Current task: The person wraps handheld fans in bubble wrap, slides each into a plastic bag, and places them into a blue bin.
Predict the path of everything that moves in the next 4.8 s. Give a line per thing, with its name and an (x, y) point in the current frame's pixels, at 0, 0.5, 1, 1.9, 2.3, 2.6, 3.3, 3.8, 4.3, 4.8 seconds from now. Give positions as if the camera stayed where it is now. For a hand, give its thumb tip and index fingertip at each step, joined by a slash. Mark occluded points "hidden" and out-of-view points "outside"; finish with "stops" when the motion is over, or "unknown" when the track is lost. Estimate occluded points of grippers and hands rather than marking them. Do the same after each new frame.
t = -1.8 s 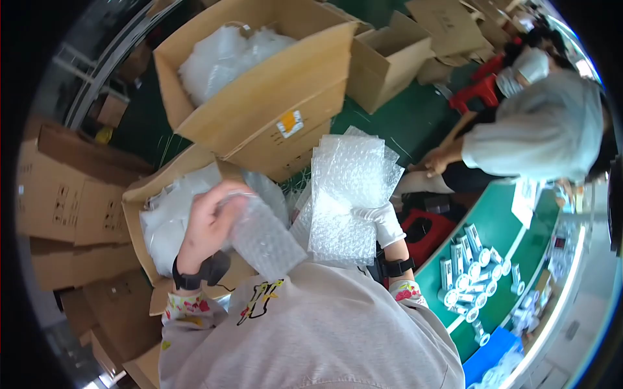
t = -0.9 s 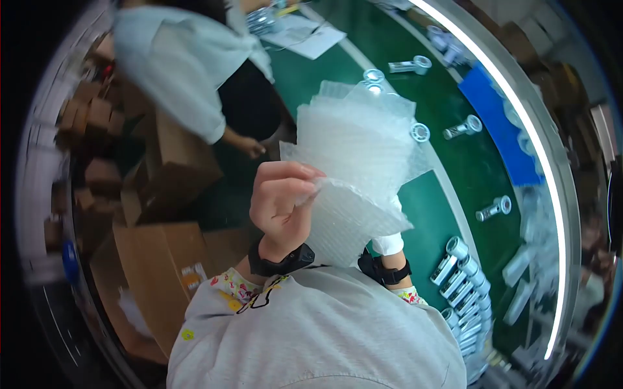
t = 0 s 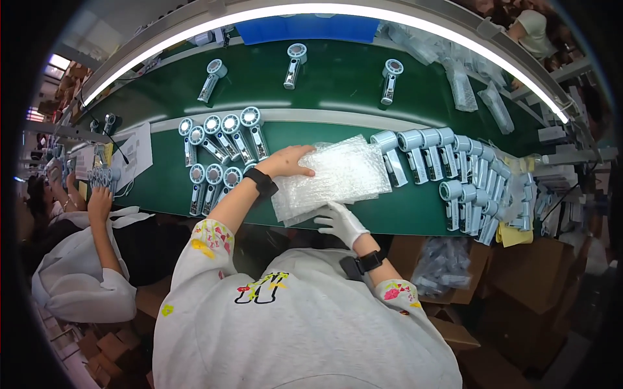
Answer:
stack of bubble wrap bags: (333, 177) (321, 178) (331, 180) (339, 197) (329, 191) (335, 172) (315, 168) stops
light blue handheld fan: (390, 79) (390, 79) (390, 79) (430, 115) (451, 138) (440, 168) (404, 152) (406, 154) (427, 208) (429, 194)
left hand: (314, 177)/(313, 150) (280, 200)/(254, 194) (329, 177)/(326, 147) (334, 206)/(332, 178) (324, 192)/(334, 168) (335, 173)/(347, 140) (347, 182)/(340, 180) (338, 184)/(335, 178) (333, 180)/(331, 176) (339, 187)/(333, 176)
right hand: (330, 202)/(323, 203) (358, 177)/(371, 153) (364, 190)/(364, 192) (415, 95)/(412, 101) (448, 150)/(439, 158) (462, 179)/(425, 186) (400, 196)/(400, 181) (429, 158)/(431, 138) (427, 231)/(440, 215) (428, 203)/(447, 190)

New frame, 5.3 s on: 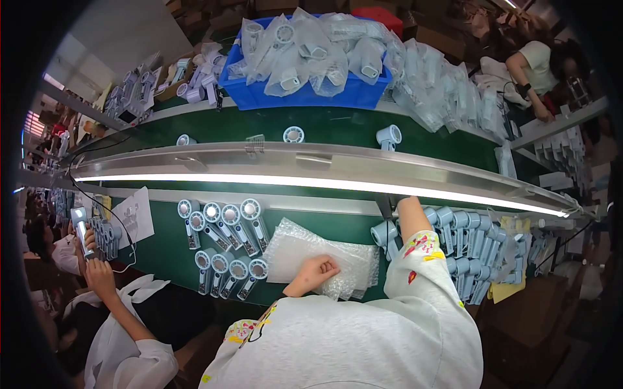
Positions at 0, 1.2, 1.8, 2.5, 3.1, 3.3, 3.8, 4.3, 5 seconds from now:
light blue handheld fan: (389, 141) (395, 290) (384, 291) (356, 286) (324, 276) (329, 288) (325, 124) (341, 177) (341, 177)
light blue handheld fan: (293, 137) (293, 137) (293, 137) (293, 137) (293, 137) (293, 137) (326, 157) (371, 187) (353, 319)
bubble wrap bag: hidden (320, 250) (314, 253) (307, 250) (304, 248) (329, 294) (323, 123) (352, 190) (352, 190)
left hand: (337, 268)/(332, 265) (335, 257)/(332, 255) (276, 230)/(276, 227) (324, 255)/(322, 251) (320, 273)/(320, 273) (316, 252)/(316, 249) (313, 255)/(313, 247) (341, 267)/(342, 260) (339, 275)/(359, 239)
right hand: (384, 160)/(379, 157) (390, 281)/(397, 275) (409, 271)/(380, 282) (357, 290)/(361, 283) (334, 271)/(332, 273) (355, 261)/(331, 282) (335, 152)/(340, 146) (367, 207)/(354, 192) (371, 302)/(343, 309)

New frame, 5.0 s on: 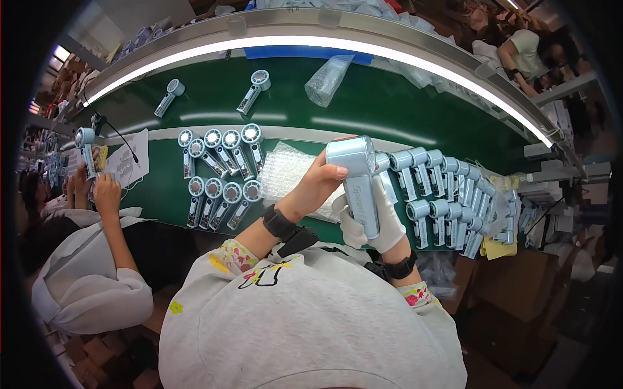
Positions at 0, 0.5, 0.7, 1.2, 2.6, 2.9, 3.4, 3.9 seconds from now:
light blue handheld fan: (356, 180) (382, 173) (385, 194) (326, 184) (401, 90) stops
light blue handheld fan: (254, 90) (254, 90) (254, 90) (254, 90) (301, 97) (332, 122) (363, 174) (396, 229)
bubble wrap bag: hidden (310, 178) (313, 178) (285, 175) (401, 88) stops
left hand: (338, 158)/(356, 138) (339, 187)/(331, 181) (331, 184)/(328, 184) (308, 169)/(309, 171) (303, 111)/(296, 111) (316, 163)/(321, 168) (336, 208)/(342, 208) (334, 201)/(332, 194)
right hand: (370, 191)/(341, 206) (388, 173)/(373, 182) (375, 201)/(375, 205) (334, 204)/(342, 190) (343, 124)/(345, 115) (344, 132)/(358, 106) (356, 168)/(372, 145) (386, 235)/(388, 234)

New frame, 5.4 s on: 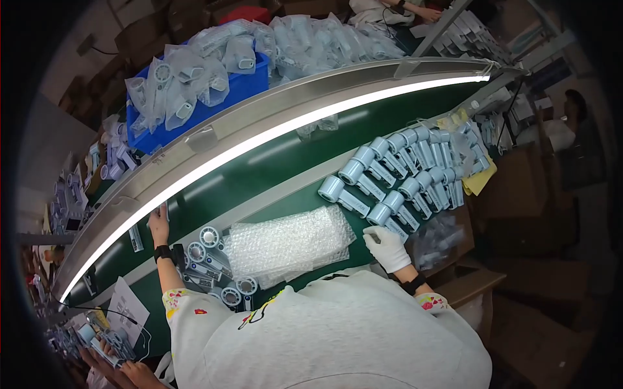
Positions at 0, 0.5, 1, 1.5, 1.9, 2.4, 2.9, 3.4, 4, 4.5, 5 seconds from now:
stack of bubble wrap bags: (289, 243) (289, 243) (289, 243) (289, 243) (289, 243) (289, 243) (289, 243) (289, 243) (289, 243) (267, 255) (268, 253)
light blue handheld fan: (163, 209) (315, 278) (379, 328) (351, 270) (291, 257) (287, 325) (233, 339) (207, 349) (229, 160) (197, 199) (197, 199)
bunch of three light blue fans: (222, 295) (222, 295) (222, 295) (222, 295) (222, 295) (222, 295) (222, 295) (222, 295) (223, 303) (222, 299) (154, 299)
bubble wrap bag: hidden hidden (282, 253) (276, 246) (250, 257) (243, 260) (208, 289) (224, 312) (230, 156) (195, 200) (195, 200)
left hand: (165, 204)/(159, 208) (308, 252)/(313, 226) (305, 243)/(292, 232) (295, 234)/(292, 233) (267, 239)/(268, 239) (285, 256)/(287, 254) (269, 248)/(269, 249) (315, 217)/(310, 217) (229, 312)/(200, 315) (244, 308)/(216, 310) (175, 295)/(160, 309)
right hand: (368, 238)/(366, 230) (324, 258)/(327, 206) (362, 236)/(338, 228) (351, 249)/(346, 226) (305, 248)/(307, 231) (298, 256)/(298, 263) (285, 251)/(295, 245) (309, 222)/(302, 221) (246, 140)/(248, 121) (284, 225)/(279, 206) (291, 233)/(290, 220)

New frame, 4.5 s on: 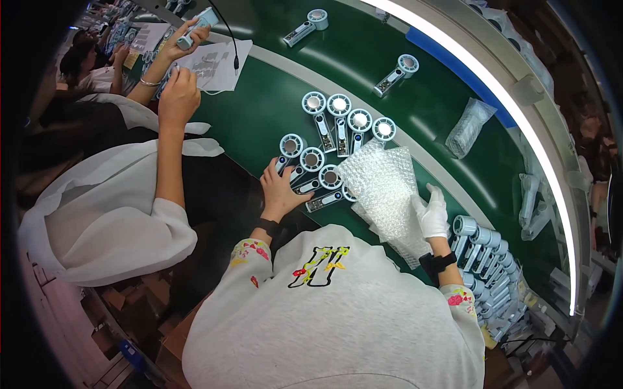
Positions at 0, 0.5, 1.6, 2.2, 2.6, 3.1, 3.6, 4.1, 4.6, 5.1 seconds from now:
stack of bubble wrap bags: (387, 196) (386, 191) (390, 198) (391, 194) (389, 197) (389, 196) (390, 195) (388, 194) (395, 183) (397, 211)
light blue handheld fan: (398, 74) (398, 74) (398, 74) (398, 74) (398, 74) (398, 74) (398, 74) (398, 74) (462, 168) (492, 245)
bunch of three light blue fans: (307, 167) (259, 91) (268, 68) stops
light blue handheld fan: (329, 199) (329, 199) (286, 102) (300, 74) stops
bunch of three light blue fans: (340, 121) (340, 121) (340, 121) (338, 121) (338, 115) (245, 131) (246, 121) stops
light blue handheld fan: (384, 131) (384, 131) (384, 131) (384, 131) (384, 131) (384, 131) (377, 131) (314, 92) (304, 93) (304, 93)
left hand: (308, 194)/(290, 166) (277, 114)/(248, 104) (284, 124)/(272, 113) (359, 154)/(328, 131) (353, 145)/(324, 123) (262, 157)/(240, 138) (365, 142)/(347, 129) (319, 104)/(306, 90) (390, 197)/(405, 177) (388, 186)/(403, 170)
right hand: (415, 198)/(428, 186) (410, 208)/(420, 201) (416, 205)/(420, 207) (416, 208)/(418, 210) (417, 205)/(418, 208) (416, 206)/(418, 207) (415, 207)/(416, 209) (415, 207)/(418, 209) (438, 149)/(443, 147) (446, 259)/(454, 251)

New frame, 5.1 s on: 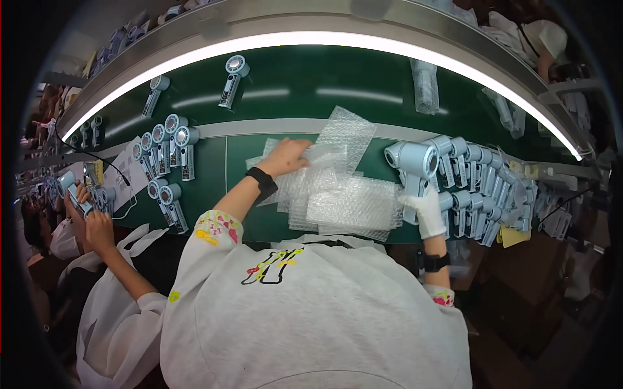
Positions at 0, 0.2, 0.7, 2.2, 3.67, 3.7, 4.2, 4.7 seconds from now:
stack of bubble wrap bags: (326, 185) (339, 180) (355, 196) (281, 183) (250, 197) stops
light blue handheld fan: (413, 165) (417, 224) (409, 224) (308, 187) (365, 215) (363, 214) (308, 186) hidden
left hand: (306, 168)/(311, 144) (315, 144)/(312, 136) (349, 175)/(358, 148) (266, 183)/(236, 173) (302, 178)/(302, 178) (301, 177)/(302, 177) (296, 174)/(299, 172) (292, 172)/(293, 169)
right hand: (400, 197)/(406, 183) (393, 238)/(399, 226) (388, 237)/(392, 226) (337, 198)/(337, 188) (369, 208)/(368, 201) (369, 207)/(369, 202) (319, 199)/(326, 185) (301, 197)/(310, 185)

